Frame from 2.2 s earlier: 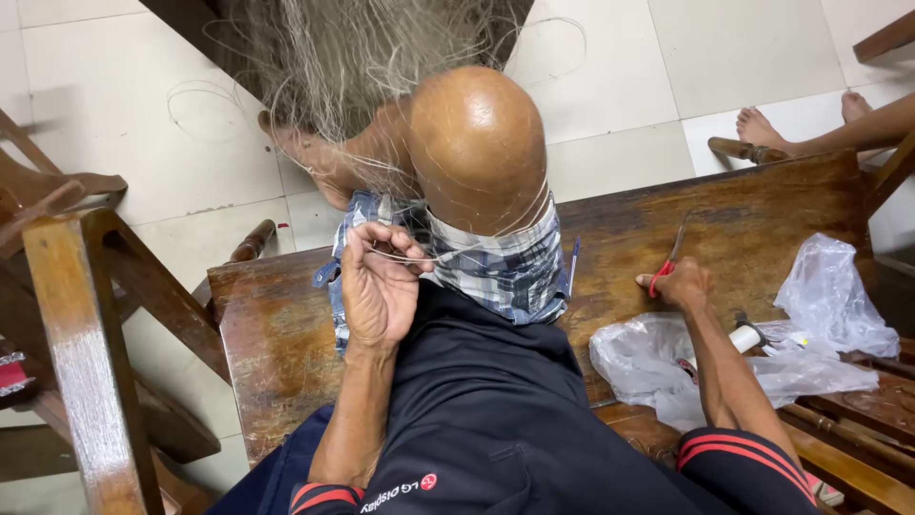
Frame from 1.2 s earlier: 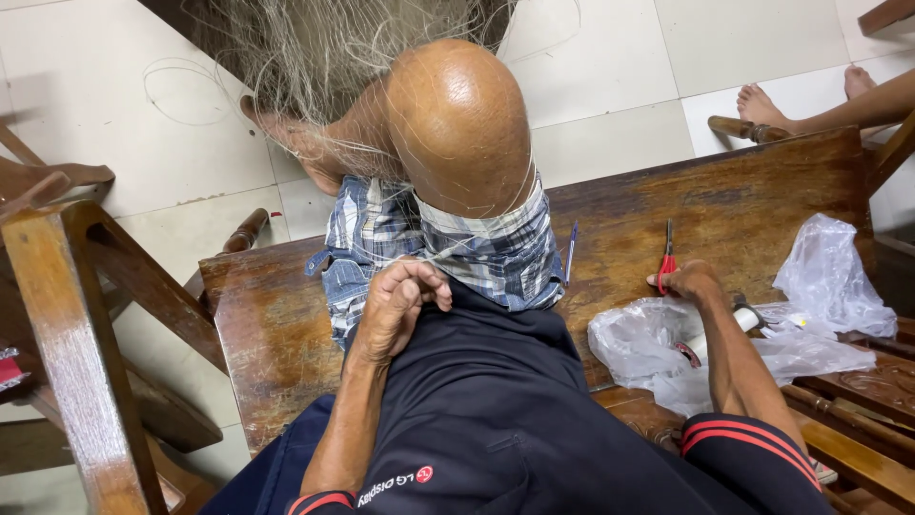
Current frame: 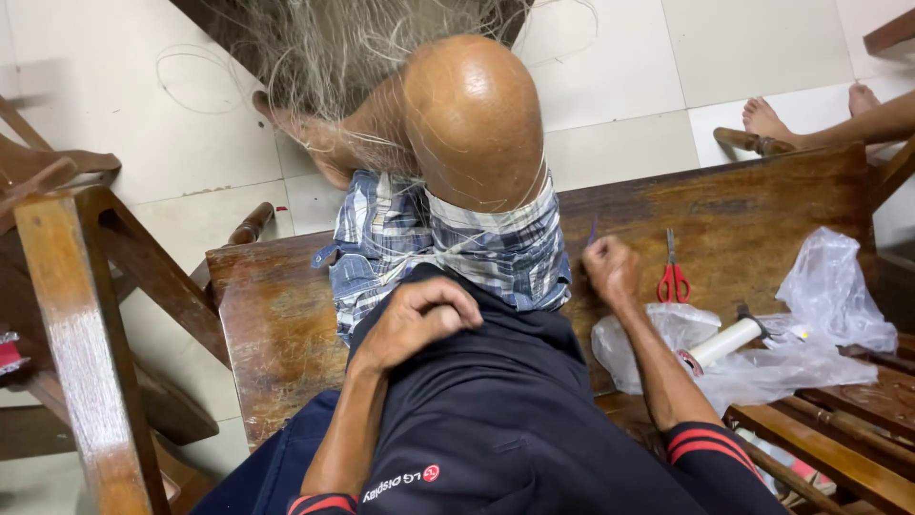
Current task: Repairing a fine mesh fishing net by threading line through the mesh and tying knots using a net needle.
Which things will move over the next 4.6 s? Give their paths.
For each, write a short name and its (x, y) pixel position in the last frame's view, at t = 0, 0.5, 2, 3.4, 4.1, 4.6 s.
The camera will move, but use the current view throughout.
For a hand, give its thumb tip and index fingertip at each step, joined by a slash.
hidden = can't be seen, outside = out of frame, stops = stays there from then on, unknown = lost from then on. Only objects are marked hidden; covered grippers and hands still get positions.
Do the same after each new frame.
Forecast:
blue plastic net needle: (592, 237) (528, 299) (324, 210) (419, 242) (386, 248) (337, 241)
thin clear fishing line: (436, 263) hidden hidden (494, 230) (484, 228) (471, 223)
left hand: (461, 315)/(474, 312) (503, 327)/(490, 273) (315, 222)/(343, 207) (460, 227)/(461, 231) (431, 223)/(432, 227) (394, 212)/(388, 215)
right hand: (591, 244)/(592, 251) (524, 319)/(522, 300) (509, 244)/(507, 251) (529, 217)/(531, 227) (533, 218)/(538, 235) (554, 217)/(556, 234)

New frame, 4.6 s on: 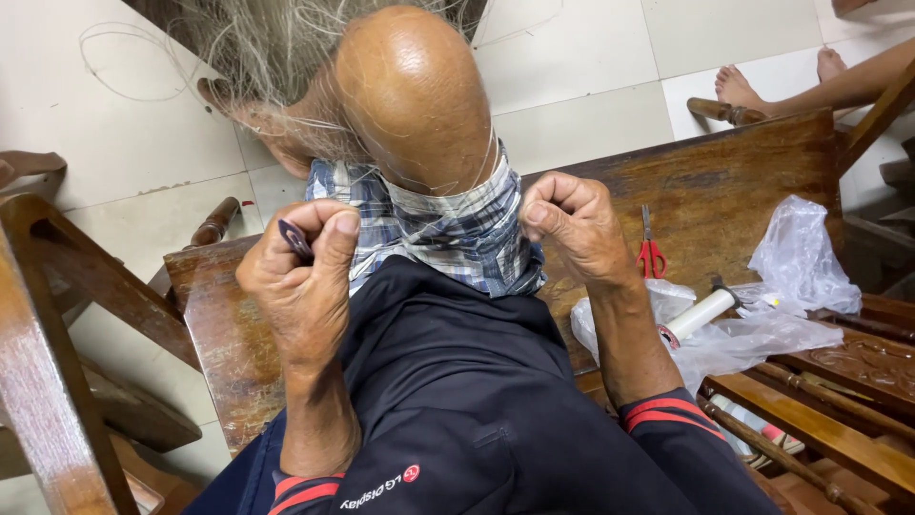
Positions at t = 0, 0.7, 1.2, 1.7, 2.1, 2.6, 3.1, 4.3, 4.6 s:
blue plastic net needle: (296, 240) (166, 243) (114, 183) (90, 190) (77, 198) (76, 202) (80, 209) (413, 227) (400, 221)
thin clear fishing line: (436, 215) (397, 210) (382, 179) (366, 179) (354, 178) (351, 178) hidden (467, 240) (457, 231)
left hand: (350, 208)/(344, 212) (227, 192)/(231, 205) (179, 132)/(178, 147) (152, 139)/(151, 157) (125, 144)/(135, 158) (118, 147)/(129, 159) (115, 197)/(131, 196) (412, 247)/(410, 206) (392, 234)/(405, 207)
right hand: (523, 203)/(527, 220) (544, 203)/(546, 219) (554, 208)/(542, 220) (552, 207)/(541, 221) (554, 207)/(547, 221) (555, 207)/(551, 222) (553, 234)/(550, 246) (497, 243)/(502, 248) (493, 237)/(497, 242)

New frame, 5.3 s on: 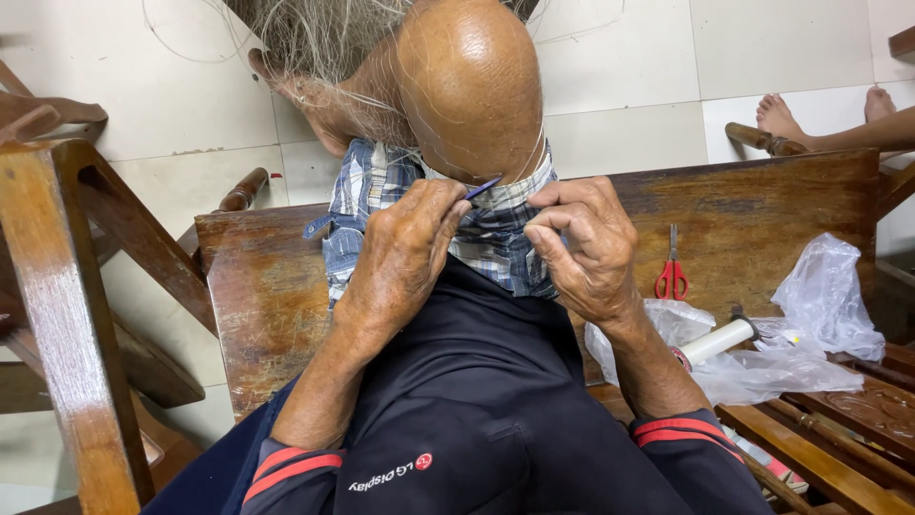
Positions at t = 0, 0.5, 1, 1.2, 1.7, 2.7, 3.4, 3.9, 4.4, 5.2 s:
blue plastic net needle: (476, 192) (491, 186) (491, 189) (494, 187) (512, 188) (626, 196) (567, 237) (562, 279) (559, 307) (242, 375)
thin clear fishing line: (508, 210) (515, 189) (518, 183) (518, 183) (523, 189) (619, 184) (574, 222) (565, 263) (559, 316) (537, 277)
left hand: (466, 202)/(471, 196) (488, 197)/(476, 200) (484, 194)/(483, 200) (483, 195)/(487, 194) (484, 196)/(486, 188) (476, 122)/(462, 97) outside/(458, 29) (393, 121)/(377, 66) (548, 307)/(556, 294) (279, 363)/(299, 343)
right hand: (528, 222)/(533, 228) (527, 195)/(531, 201) (523, 183)/(528, 189) (521, 183)/(526, 189) (530, 185)/(538, 191) (683, 192)/(689, 203) (615, 233)/(624, 234) (609, 274)/(620, 277) (573, 316)/(576, 320) (676, 264)/(692, 272)

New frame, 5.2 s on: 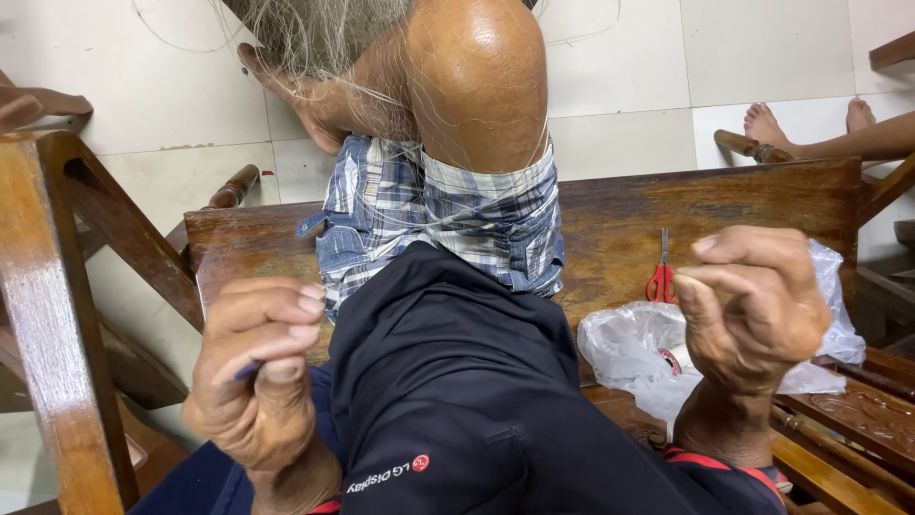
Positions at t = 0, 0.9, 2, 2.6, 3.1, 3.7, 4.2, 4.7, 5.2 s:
blue plastic net needle: (247, 372) (384, 272) (382, 338) (450, 295) (483, 309) (473, 309) stops
thin clear fishing line: (543, 276) (613, 198) (484, 293) (494, 313) (520, 295) (516, 283) (522, 281) (509, 270) (514, 278)
left hand: (286, 360)/(303, 340) (407, 287)/(401, 292) (428, 311)/(437, 305) (491, 276)/(510, 269) (515, 296)/(529, 300) (501, 289)/(508, 306) (502, 289)/(507, 305) (500, 289)/(505, 304) (504, 294)/(510, 312)
right hand: (678, 265)/(693, 273) (703, 195)/(711, 206) (526, 308)/(528, 308) (505, 329)/(508, 323) (529, 307)/(530, 300) (528, 270)/(529, 263) (566, 244)/(536, 251) (549, 250)/(520, 217) (527, 263)/(509, 246)

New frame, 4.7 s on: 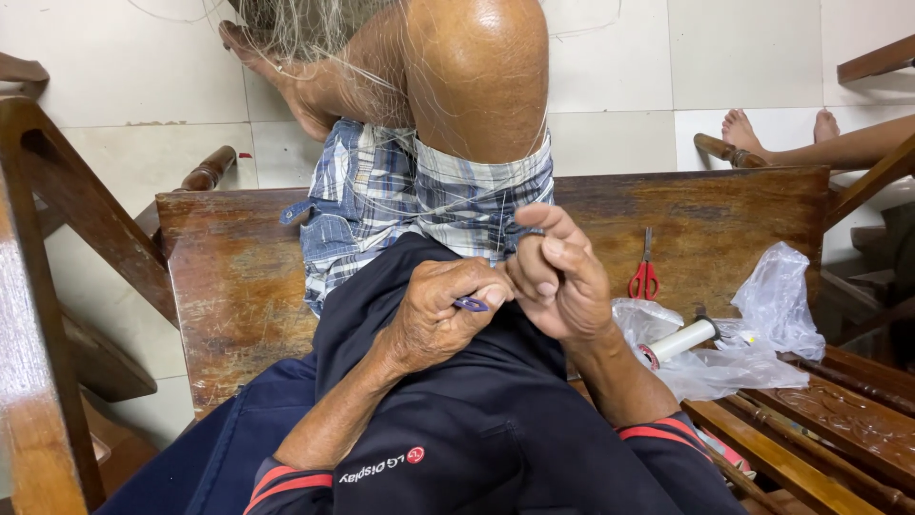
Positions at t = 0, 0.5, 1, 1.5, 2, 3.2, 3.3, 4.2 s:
blue plastic net needle: (467, 305) (472, 307) (467, 302) (465, 310) (476, 313) (464, 302) (464, 298) (452, 293)
thin clear fishing line: (509, 266) (513, 274) (512, 276) (505, 292) (507, 291) (502, 279) (502, 279) (503, 288)
right hand: (548, 247)/(520, 212) (526, 260)/(508, 241) (520, 259)/(519, 265) (512, 294)/(509, 297) (518, 296)/(512, 294) (534, 256)/(506, 267) (535, 260)/(508, 265) (506, 283)/(506, 281)

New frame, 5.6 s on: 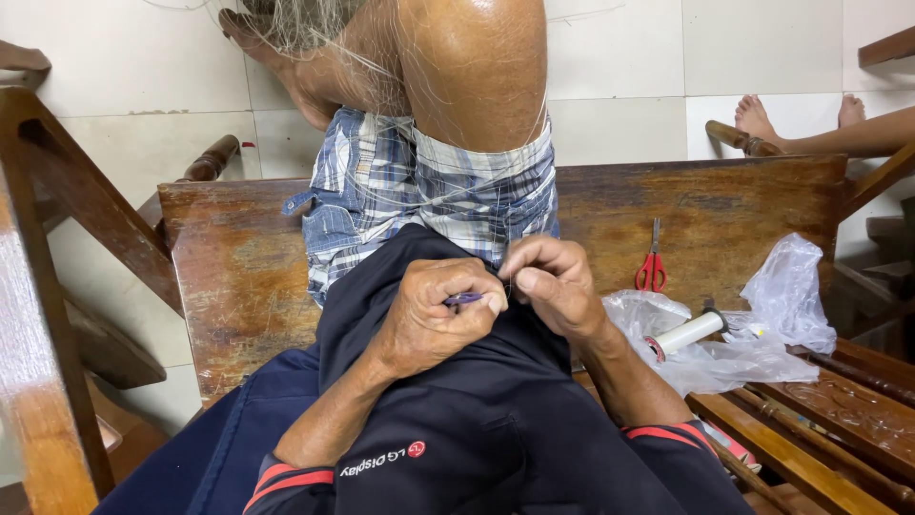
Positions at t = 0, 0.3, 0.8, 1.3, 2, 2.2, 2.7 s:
blue plastic net needle: (460, 299) (464, 299) (454, 291) (458, 294) (458, 296) (468, 306) (480, 429)
left hand: (505, 293)/(501, 310) (505, 293)/(501, 306) (496, 287)/(495, 304) (502, 294)/(486, 314) (499, 294)/(498, 311) (506, 300)/(508, 304) (494, 363)/(484, 348)
right hand: (523, 276)/(507, 273) (522, 272)/(504, 267) (538, 273)/(529, 266) (515, 285)/(496, 276) (507, 288)/(501, 283) (513, 281)/(507, 277) (500, 236)/(498, 241)

